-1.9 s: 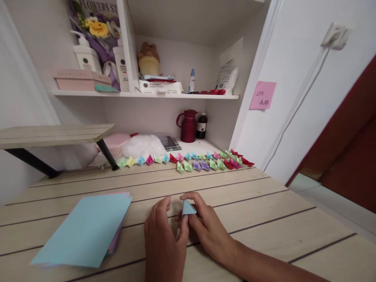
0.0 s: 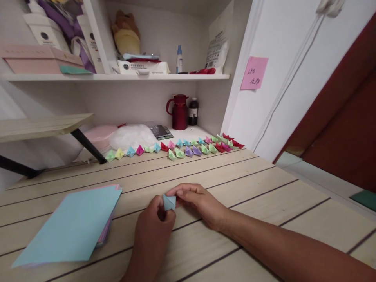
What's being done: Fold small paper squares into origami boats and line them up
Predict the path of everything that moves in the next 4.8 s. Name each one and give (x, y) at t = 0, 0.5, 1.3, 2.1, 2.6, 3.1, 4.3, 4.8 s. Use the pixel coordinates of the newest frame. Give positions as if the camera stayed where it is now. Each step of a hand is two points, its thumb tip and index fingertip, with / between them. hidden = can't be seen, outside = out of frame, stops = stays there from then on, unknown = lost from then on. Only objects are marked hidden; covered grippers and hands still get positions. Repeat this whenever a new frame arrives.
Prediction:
light blue folded paper boat: (169, 202) (169, 206) (175, 206) (168, 200) (170, 202) (170, 215) (165, 210) (166, 200)
left hand: (169, 212)/(165, 218) (166, 215)/(161, 223) (175, 206)/(179, 204) (168, 199)/(165, 204) (169, 203)/(167, 214) (171, 203)/(167, 207) (162, 198)/(163, 215) (164, 201)/(163, 203)
right hand: (177, 192)/(170, 198) (169, 216)/(168, 193) (174, 203)/(172, 191) (174, 199)/(173, 189) (167, 216)/(172, 217) (167, 226)/(175, 226) (166, 221)/(173, 226) (167, 210)/(175, 210)

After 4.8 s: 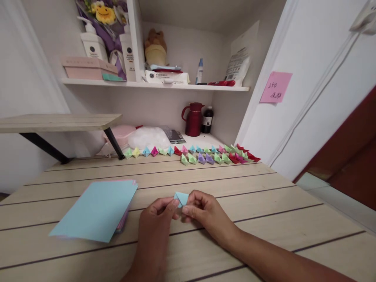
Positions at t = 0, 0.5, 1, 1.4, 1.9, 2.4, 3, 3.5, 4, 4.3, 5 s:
light blue folded paper boat: (181, 199) (185, 204) (197, 212) (182, 205) (189, 205) (191, 204) (190, 205) (188, 211) (189, 209) (192, 199) (196, 192)
left hand: (179, 200)/(177, 202) (184, 201)/(182, 206) (193, 206)/(192, 202) (183, 201)/(180, 206) (188, 204)/(186, 203) (188, 205)/(184, 211) (186, 206)/(184, 196) (186, 207)/(187, 208) (183, 208)/(184, 205) (182, 206)/(182, 199) (191, 208)/(195, 201)
right hand: (182, 208)/(189, 210) (188, 197)/(188, 203) (191, 202)/(190, 217) (202, 186)/(194, 195) (192, 200)/(195, 210) (195, 203)/(195, 203) (192, 203)/(193, 205) (190, 208)/(189, 207) (192, 208)/(192, 209) (196, 194)/(197, 197) (200, 191)/(201, 194)

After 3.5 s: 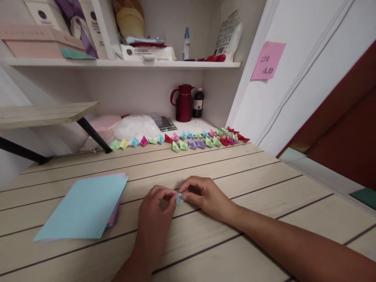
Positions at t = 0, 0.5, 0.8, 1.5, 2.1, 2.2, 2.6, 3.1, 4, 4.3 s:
light blue folded paper boat: (179, 199) (180, 197) (183, 186) (186, 180) (186, 180) (187, 179) (186, 179) (185, 182) (176, 191) (179, 189)
left hand: (177, 195)/(178, 196) (175, 197)/(176, 193) (173, 195)/(173, 187) (181, 196)/(185, 189) (178, 192)/(179, 188) (179, 193)/(179, 189) (179, 193)/(182, 189) (181, 194)/(184, 193) (176, 191)/(171, 209) (179, 192)/(174, 204)
right hand: (181, 196)/(180, 195) (183, 195)/(183, 196) (186, 182)/(188, 184) (190, 178)/(191, 181) (191, 176)/(190, 180) (192, 176)/(191, 180) (191, 177)/(190, 181) (189, 178)/(188, 182) (186, 189)/(178, 190) (186, 190)/(181, 172)

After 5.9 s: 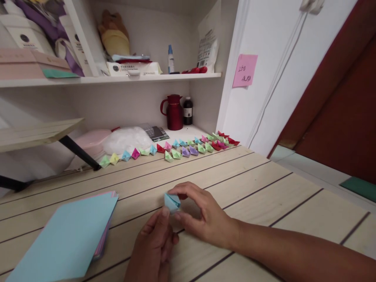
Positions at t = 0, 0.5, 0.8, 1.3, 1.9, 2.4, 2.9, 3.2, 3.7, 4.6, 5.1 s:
light blue folded paper boat: (172, 204) (171, 203) (172, 204) (175, 205) (171, 205) (176, 203) (175, 216) (174, 217) (173, 223) (185, 231) (185, 227)
left hand: (174, 210)/(173, 221) (174, 210)/(172, 221) (176, 211)/(171, 229) (176, 211)/(172, 223) (170, 208)/(169, 221) (174, 210)/(166, 202) (176, 218)/(176, 210) (175, 219)/(178, 214) (176, 226)/(176, 220) (172, 234)/(179, 227) (163, 227)/(178, 230)
right hand: (178, 217)/(170, 194) (181, 211)/(171, 197) (183, 206)/(172, 196) (186, 209)/(173, 196) (181, 209)/(175, 205) (184, 201)/(182, 205) (182, 212)/(182, 216) (182, 213)/(182, 217) (181, 218)/(180, 222) (184, 221)/(183, 224) (185, 218)/(184, 224)

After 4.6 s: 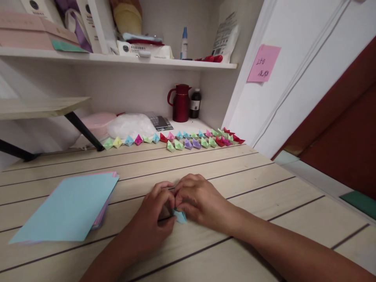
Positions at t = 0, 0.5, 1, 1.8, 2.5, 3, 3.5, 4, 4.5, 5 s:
light blue folded paper boat: (179, 214) (179, 211) (179, 207) (175, 208) (178, 205) (181, 205) (178, 202) (171, 196) (175, 206) (176, 209)
left hand: (167, 215)/(174, 210) (159, 209)/(173, 212) (170, 213)/(172, 208) (170, 211)/(171, 209) (164, 209)/(172, 210) (170, 214)/(176, 209) (174, 213)/(176, 210) (163, 207)/(166, 209) (162, 212)/(166, 216) (164, 207)/(170, 214)
right hand: (179, 205)/(178, 208) (181, 203)/(179, 208) (180, 200)/(179, 205) (177, 200)/(175, 205) (188, 203)/(175, 202) (187, 198)/(178, 199) (186, 195)/(175, 194) (187, 193)/(178, 194) (182, 199)/(171, 195) (178, 202)/(171, 196)

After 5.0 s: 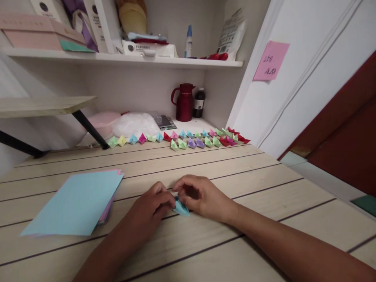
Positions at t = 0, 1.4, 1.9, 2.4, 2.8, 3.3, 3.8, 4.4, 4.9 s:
light blue folded paper boat: (180, 208) (180, 202) (182, 200) (181, 199) (180, 198) (181, 203) (180, 201) (182, 202) (182, 205)
left hand: (168, 205)/(174, 212) (170, 212)/(176, 205) (174, 209)/(178, 202) (170, 207)/(177, 202) (167, 204)/(174, 206) (165, 204)/(176, 206) (177, 211)/(178, 212) (172, 206)/(176, 206) (170, 208)/(177, 209)
right hand: (182, 200)/(175, 194) (181, 200)/(180, 199) (185, 202)/(182, 199) (183, 198)/(185, 197) (186, 189)/(182, 185) (188, 197)/(178, 197) (186, 197)/(179, 192) (187, 204)/(179, 199) (181, 211)/(179, 200)

